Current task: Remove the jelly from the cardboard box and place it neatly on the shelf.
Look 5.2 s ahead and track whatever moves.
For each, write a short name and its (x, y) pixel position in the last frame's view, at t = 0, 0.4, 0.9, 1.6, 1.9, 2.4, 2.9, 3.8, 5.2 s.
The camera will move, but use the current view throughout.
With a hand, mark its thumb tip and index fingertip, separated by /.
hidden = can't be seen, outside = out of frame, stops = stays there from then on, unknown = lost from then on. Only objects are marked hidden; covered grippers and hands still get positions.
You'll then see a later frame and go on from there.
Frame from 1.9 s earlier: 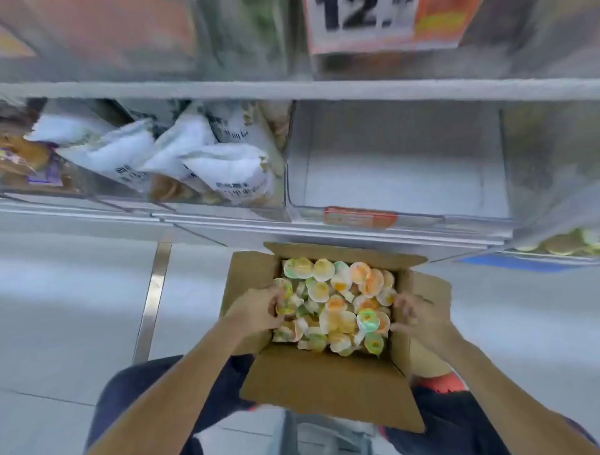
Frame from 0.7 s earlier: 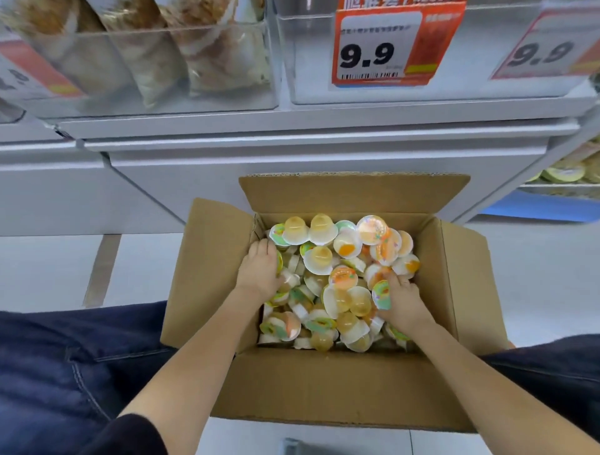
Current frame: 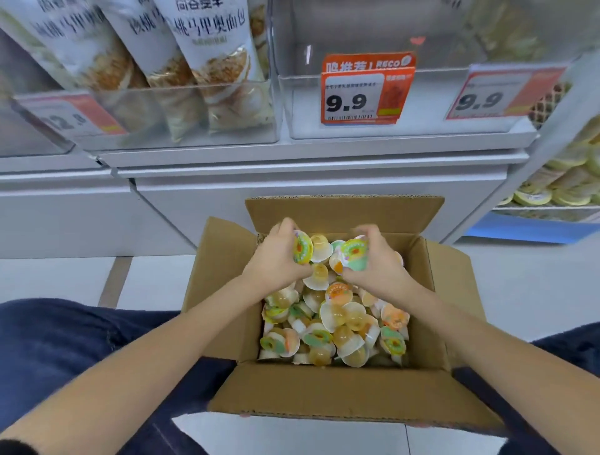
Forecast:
green-lidded jelly cup: (302, 247) (300, 196) (316, 185) (320, 185) (317, 183) outside (328, 3) (310, 34) (310, 34)
green-lidded jelly cup: (353, 253) (359, 182) (347, 163) (349, 177) (351, 173) outside (312, 17) (310, 12) (310, 12)
left hand: (309, 268)/(297, 239) (310, 222)/(320, 171) (344, 209)/(333, 166) (343, 175)/(354, 173) (344, 191)/(348, 173) (300, 115)/(307, 61) (280, 110)/(316, 72) (289, 103)/(309, 74) (284, 304)/(275, 288)
right hand: (341, 272)/(352, 233) (335, 204)/(343, 160) (336, 193)/(324, 140) (332, 213)/(319, 154) (333, 205)/(319, 150) outside (303, 47)/(307, 9) (318, 24)/outside (366, 345)/(378, 327)

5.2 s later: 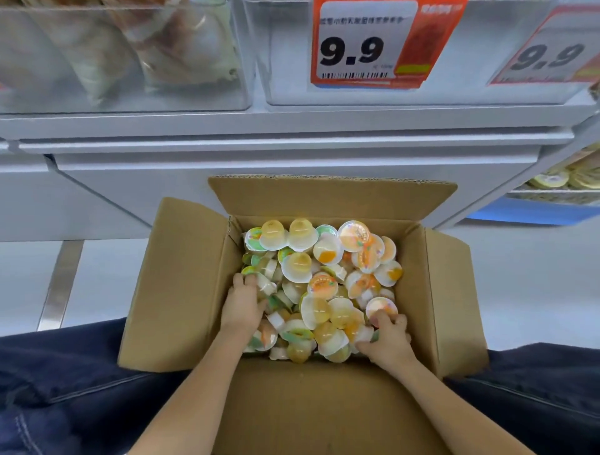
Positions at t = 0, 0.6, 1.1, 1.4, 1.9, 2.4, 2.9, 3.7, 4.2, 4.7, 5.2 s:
green-lidded jelly cup: hidden (276, 290) (297, 282) (301, 213) (339, 206) (349, 201) outside outside outside stops
green-lidded jelly cup: hidden hidden (367, 294) (361, 200) (389, 179) (404, 182) outside outside outside stops
left hand: (264, 300)/(254, 281) (279, 304)/(270, 278) (304, 322)/(295, 273) (308, 228)/(330, 211) (354, 166)/(384, 181) (391, 203)/(395, 186) (274, 14)/outside (256, 23)/outside (246, 27)/outside (288, 283)/(291, 270) (307, 328)/(306, 301)
right hand: (356, 343)/(368, 322) (364, 361)/(374, 340) (365, 280)/(360, 276) (352, 234)/(348, 158) (363, 242)/(346, 148) (369, 243)/(347, 136) outside outside outside (389, 285)/(398, 269) (332, 343)/(333, 315)

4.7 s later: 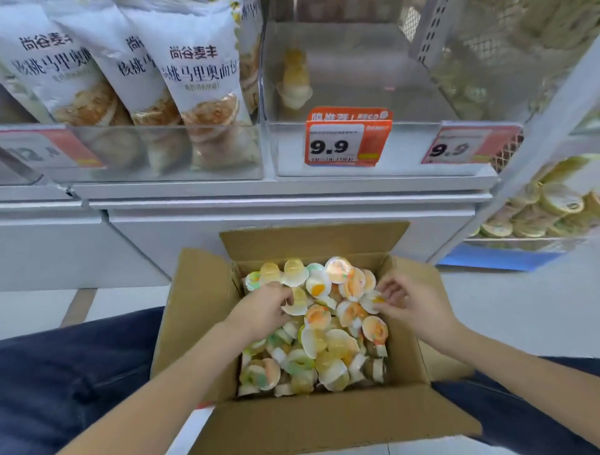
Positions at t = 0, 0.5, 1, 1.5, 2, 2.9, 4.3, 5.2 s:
green-lidded jelly cup: hidden (301, 360) (292, 358) (313, 253) (327, 227) (333, 239) (290, 118) (292, 123)
green-lidded jelly cup: hidden (327, 365) (327, 366) (362, 239) (365, 224) (367, 236) (300, 106) (293, 106)
left hand: (287, 314)/(290, 303) (304, 364)/(302, 339) (296, 361)/(297, 345) (318, 294)/(329, 259) (348, 251)/(348, 201) (370, 268)/(356, 208) (307, 162)/(305, 133) (301, 170)/(301, 144)
right hand: (370, 310)/(376, 296) (328, 378)/(328, 351) (319, 365)/(339, 367) (375, 230)/(353, 222) (351, 242)/(339, 204) (354, 243)/(339, 218) (291, 130)/(289, 99) (313, 88)/(317, 48)

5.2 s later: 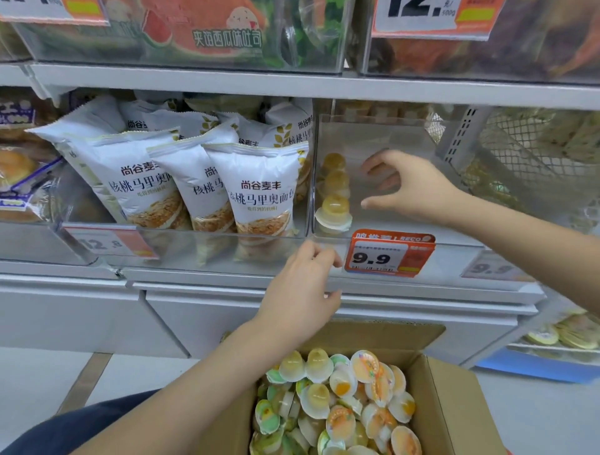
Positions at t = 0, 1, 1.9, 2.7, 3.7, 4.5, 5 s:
green-lidded jelly cup: hidden hidden hidden (350, 370) (358, 326) (360, 188) (337, 242)
green-lidded jelly cup: hidden outside outside (378, 350) (387, 322) (381, 176) (339, 229)
left hand: (343, 282)/(344, 255) outside (329, 443)/(328, 443) (374, 372)/(378, 354) (394, 366)/(392, 299) (326, 284)/(325, 251) (335, 279)/(335, 257)
right hand: (357, 205)/(362, 170) outside outside/(339, 445) (380, 347)/(370, 338) (379, 337)/(355, 311) (363, 208)/(355, 168) (338, 233)/(322, 229)

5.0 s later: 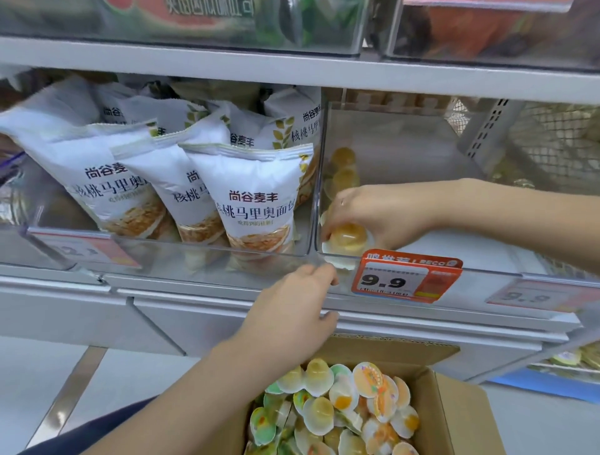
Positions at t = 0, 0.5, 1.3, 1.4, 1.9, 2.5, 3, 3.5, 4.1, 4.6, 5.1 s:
green-lidded jelly cup: (343, 254) (341, 261) (337, 265) stops
green-lidded jelly cup: (320, 414) (320, 414) (320, 414) (320, 414) (320, 414) (307, 418) (309, 386) (384, 344) (399, 372) (414, 191) (380, 179)
green-lidded jelly cup: (318, 376) (318, 376) (318, 376) (318, 376) (318, 376) (307, 374) (361, 388) (433, 352) (451, 383) (434, 178) (387, 168)
left hand: (339, 302)/(341, 275) (339, 300)/(341, 277) (314, 430)/(321, 396) (303, 436)/(311, 410) (321, 446)/(307, 405) (323, 427)/(304, 417) (316, 366)/(323, 380) (408, 317)/(421, 313) (452, 398)/(432, 357) (348, 271)/(347, 245) (341, 260)/(338, 257)
right hand: (345, 246)/(327, 239) (343, 243)/(325, 244) outside/(391, 447) outside (345, 422)/(345, 387) (302, 382)/(306, 358) (366, 378)/(363, 380) (416, 374)/(422, 324) (408, 418)/(417, 336) (402, 203)/(412, 166) (377, 192)/(383, 161)

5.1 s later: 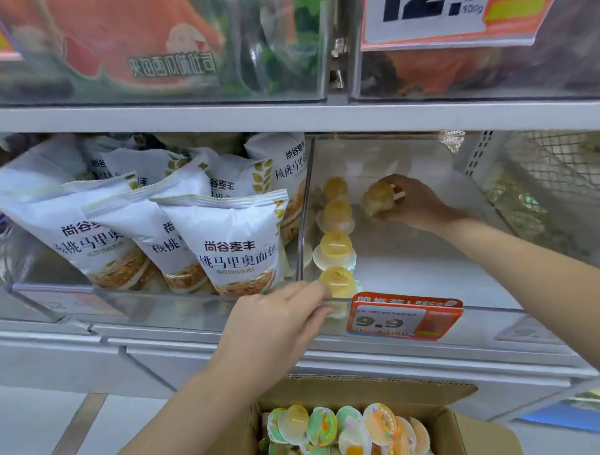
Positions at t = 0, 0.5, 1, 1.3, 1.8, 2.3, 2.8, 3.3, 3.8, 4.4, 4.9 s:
green-lidded jelly cup: hidden hidden hidden hidden hidden hidden (318, 445) (393, 451) outside (397, 229) (371, 233)
green-lidded jelly cup: (322, 426) (322, 426) (322, 426) (322, 426) (322, 426) (318, 425) (375, 450) (442, 447) outside (412, 213) (377, 219)
left hand: (330, 304)/(328, 300) (330, 306)/(328, 300) (321, 346)/(337, 288) (319, 428)/(326, 401) outside outside/(268, 454) outside/(324, 441) (419, 438)/(429, 424) outside (349, 357)/(346, 319) (353, 341)/(346, 311)
right hand: (371, 220)/(376, 188) (363, 215)/(372, 187) (414, 226)/(427, 187) (472, 384)/(488, 357) outside/(325, 446) (312, 440)/(328, 411) outside/(371, 410) outside/(398, 403) outside/(401, 416) (384, 244)/(391, 204) (364, 246)/(373, 212)

